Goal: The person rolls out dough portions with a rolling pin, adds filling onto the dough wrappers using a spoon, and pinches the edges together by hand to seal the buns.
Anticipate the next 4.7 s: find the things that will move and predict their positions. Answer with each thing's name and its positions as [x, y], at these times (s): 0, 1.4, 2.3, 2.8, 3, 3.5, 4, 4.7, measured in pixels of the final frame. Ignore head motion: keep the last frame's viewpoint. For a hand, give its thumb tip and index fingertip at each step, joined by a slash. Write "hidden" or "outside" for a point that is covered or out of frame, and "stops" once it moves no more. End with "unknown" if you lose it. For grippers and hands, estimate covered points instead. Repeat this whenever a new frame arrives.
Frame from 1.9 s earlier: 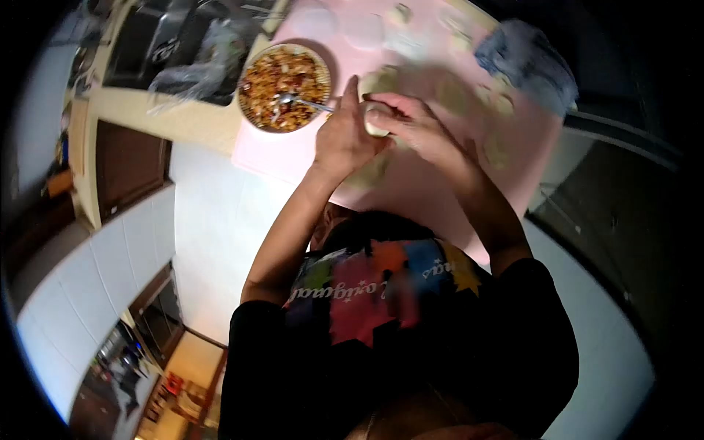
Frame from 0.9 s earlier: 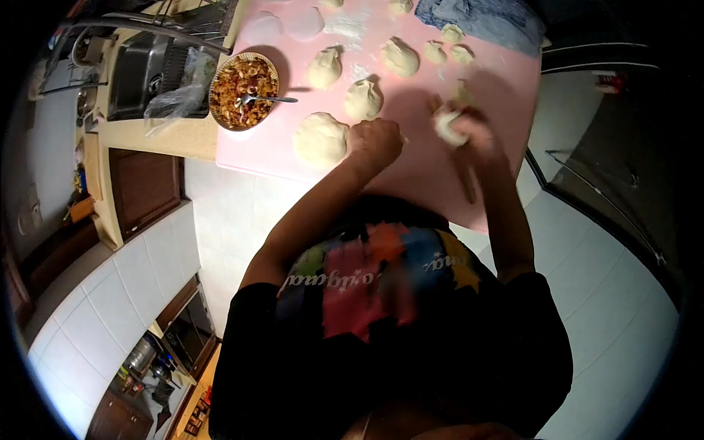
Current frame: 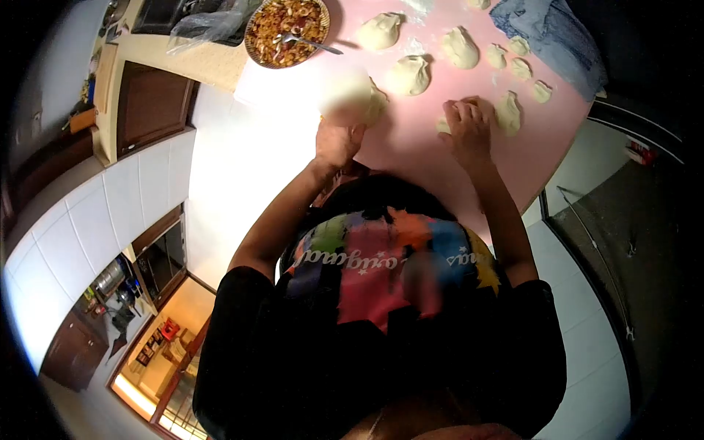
wooden rolling pin: hidden [459, 147] [339, 117] [346, 118] [346, 127] [418, 137] [402, 107] [402, 107]
flat dough piece: [357, 102] [349, 109] [346, 107] [357, 108] [354, 108] [358, 113] [407, 131] [487, 163]
left hand: [361, 128]/[355, 103] [374, 113]/[370, 78] [330, 123]/[315, 93] [350, 136]/[340, 106] [340, 136]/[339, 114] [353, 110]/[338, 98] [397, 135]/[397, 126] [454, 130]/[464, 146]
right hand: [444, 137]/[451, 105] [448, 141]/[458, 125] [364, 135]/[364, 110] [364, 139]/[381, 108] [377, 141]/[381, 115] [435, 156]/[447, 144] [437, 129]/[416, 114] [506, 153]/[504, 145]

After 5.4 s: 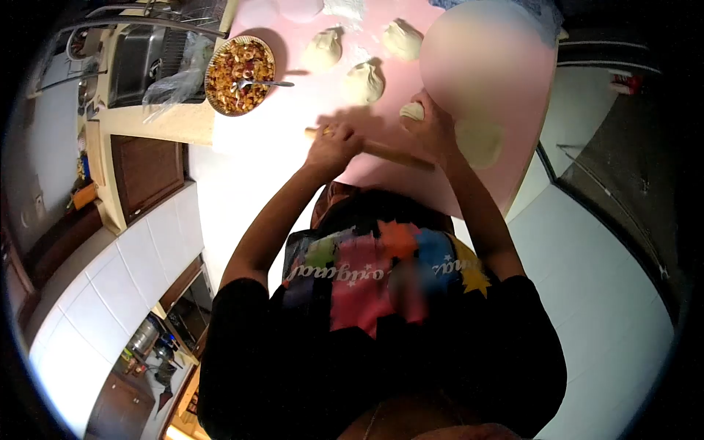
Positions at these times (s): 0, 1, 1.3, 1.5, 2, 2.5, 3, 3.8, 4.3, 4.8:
wooden rolling pin: [372, 148] [302, 116] [301, 114] [303, 114] [303, 112] [303, 112] [303, 114] [305, 117] [332, 108] [329, 127]
small round bun: [415, 113] [378, 113] [378, 113] [378, 113] [396, 111] hidden hidden hidden hidden hidden
large dough portion: [364, 84] [364, 84] [358, 87] [367, 58] [361, 75] [365, 57] [363, 56] [349, 96] [345, 104] [335, 111]
left hand: [351, 149]/[358, 141] [301, 149]/[291, 138] [302, 149]/[292, 137] [303, 149]/[292, 138] [302, 149]/[293, 138] [302, 148]/[293, 138] [301, 148]/[293, 138] [302, 152]/[293, 141] [335, 121]/[306, 95] [318, 141]/[308, 127]
right hand: [403, 121]/[411, 95] [376, 40]/[358, 29] [359, 98]/[342, 75] [360, 67]/[356, 43] [401, 130]/[394, 101] [370, 67]/[354, 48] [363, 64]/[362, 34] [346, 100]/[352, 74] [357, 93]/[351, 63] [333, 99]/[329, 73]

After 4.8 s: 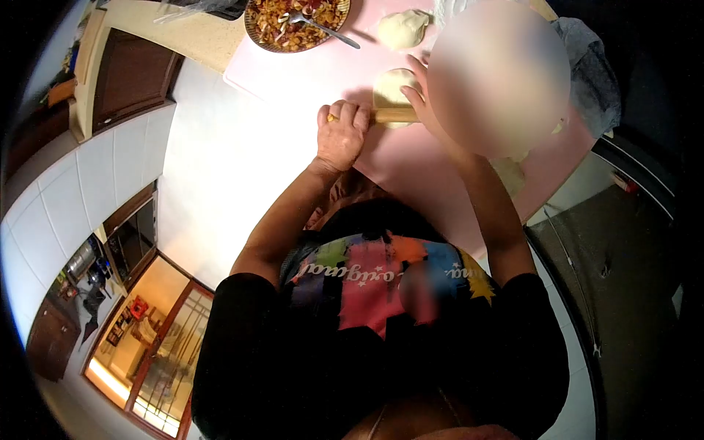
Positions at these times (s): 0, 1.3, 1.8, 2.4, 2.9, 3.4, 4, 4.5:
wooden rolling pin: [394, 114] [398, 130] [395, 96] [412, 153] [431, 151] [409, 123] [418, 153] [410, 134]
large dough portion: [396, 96] [401, 107] [400, 115] [409, 116] [402, 115] [396, 109] [394, 108] [392, 116]
left hand: [366, 119]/[363, 100] [372, 135]/[372, 116] [392, 66]/[364, 27] [406, 109]/[402, 82] [399, 106]/[387, 98] [373, 107]/[363, 80] [380, 94]/[373, 76] [383, 96]/[369, 85]
right hand: [409, 87]/[419, 59] [421, 106]/[432, 88] [440, 52]/[462, 35] [440, 170]/[440, 154] [456, 187]/[465, 176] [439, 122]/[457, 103] [438, 160]/[435, 148] [420, 102]/[436, 81]

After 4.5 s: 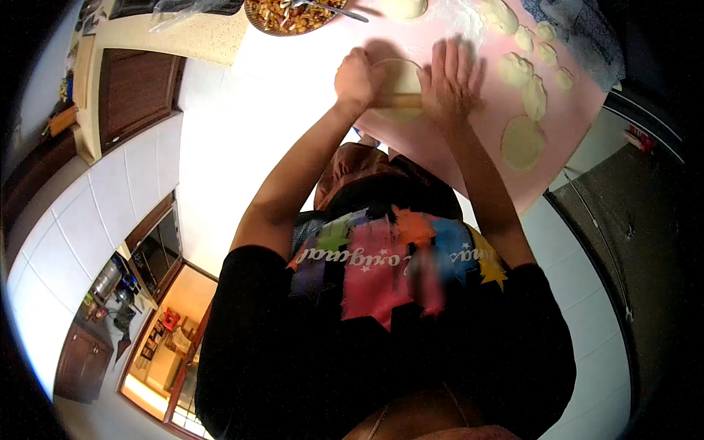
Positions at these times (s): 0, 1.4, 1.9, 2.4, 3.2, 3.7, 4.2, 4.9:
wooden rolling pin: [416, 101] [411, 132] [415, 135] [452, 126] [445, 135] [434, 148] stops
metal spoon: [330, 9] [330, 9] [330, 9] [330, 9] [330, 9] [338, 4] outside outside
large dough portion: [396, 89] [388, 85] [394, 80] [395, 69] [317, 99] [220, 78] [246, 57] [247, 50]
left hand: [382, 69]/[366, 60] [369, 84]/[360, 83] [383, 82]/[374, 75] [391, 66]/[387, 55] [250, 59]/[317, 33] [188, 57]/[231, 35] [213, 40]/[237, 12] [205, 37]/[247, 16]
right hand: [421, 68]/[435, 44] [414, 122]/[429, 99] [422, 148]/[426, 127] [438, 130]/[442, 108] [335, 79]/[322, 48] [360, 25]/[362, 9] outside [364, 2]/outside

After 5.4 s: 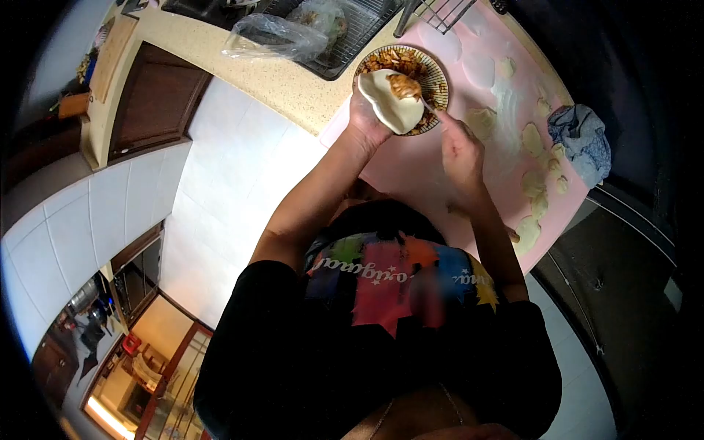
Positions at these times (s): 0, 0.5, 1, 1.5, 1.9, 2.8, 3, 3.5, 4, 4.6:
metal spoon: [426, 104] [444, 85] [426, 101] [423, 101] [433, 102] [436, 123] [428, 119] [437, 110] [417, 110] [441, 115]
large dough portion: [392, 100] [370, 112] [355, 128] [381, 104] [393, 100] [368, 116] [368, 117] [379, 112] [396, 103] [399, 102]
left hand: [360, 70]/[399, 68] [342, 83]/[369, 84] [331, 102]/[357, 102] [352, 74]/[389, 74] [363, 71]/[398, 68] [338, 92]/[370, 87] [337, 93]/[371, 89] [348, 84]/[383, 82] [365, 73]/[401, 71] unknown
right hand: [443, 130]/[441, 111] [454, 104]/[452, 86] [439, 113]/[433, 106] [444, 128]/[440, 111] [455, 143]/[452, 122] [448, 136]/[446, 121] [442, 131]/[437, 124] [457, 131]/[451, 120] [441, 147]/[434, 129] [460, 136]/[452, 126]

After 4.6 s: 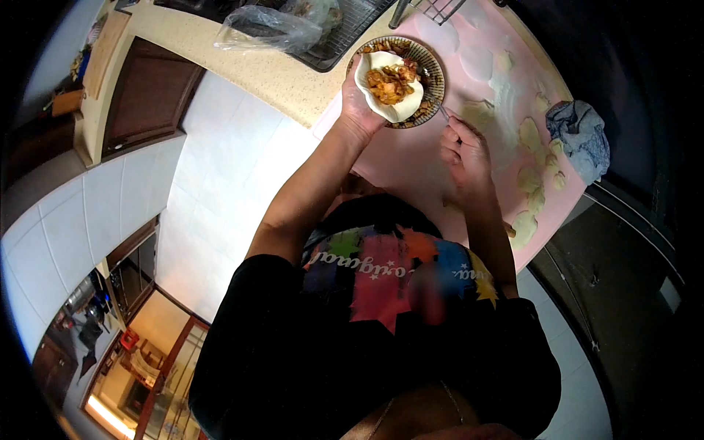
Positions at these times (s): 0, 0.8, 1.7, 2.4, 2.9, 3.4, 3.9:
metal spoon: [436, 101] [411, 98] [439, 131] stops
large dough portion: [389, 84] [394, 82] [391, 86] [392, 95] [405, 99] [428, 107] [440, 117]
right hand: [454, 120]/[445, 110] [433, 135]/[427, 115] [428, 72]/[423, 49] [443, 119]/[446, 101] [452, 122]/[459, 100] [464, 122]/[469, 102] [467, 127]/[472, 109]

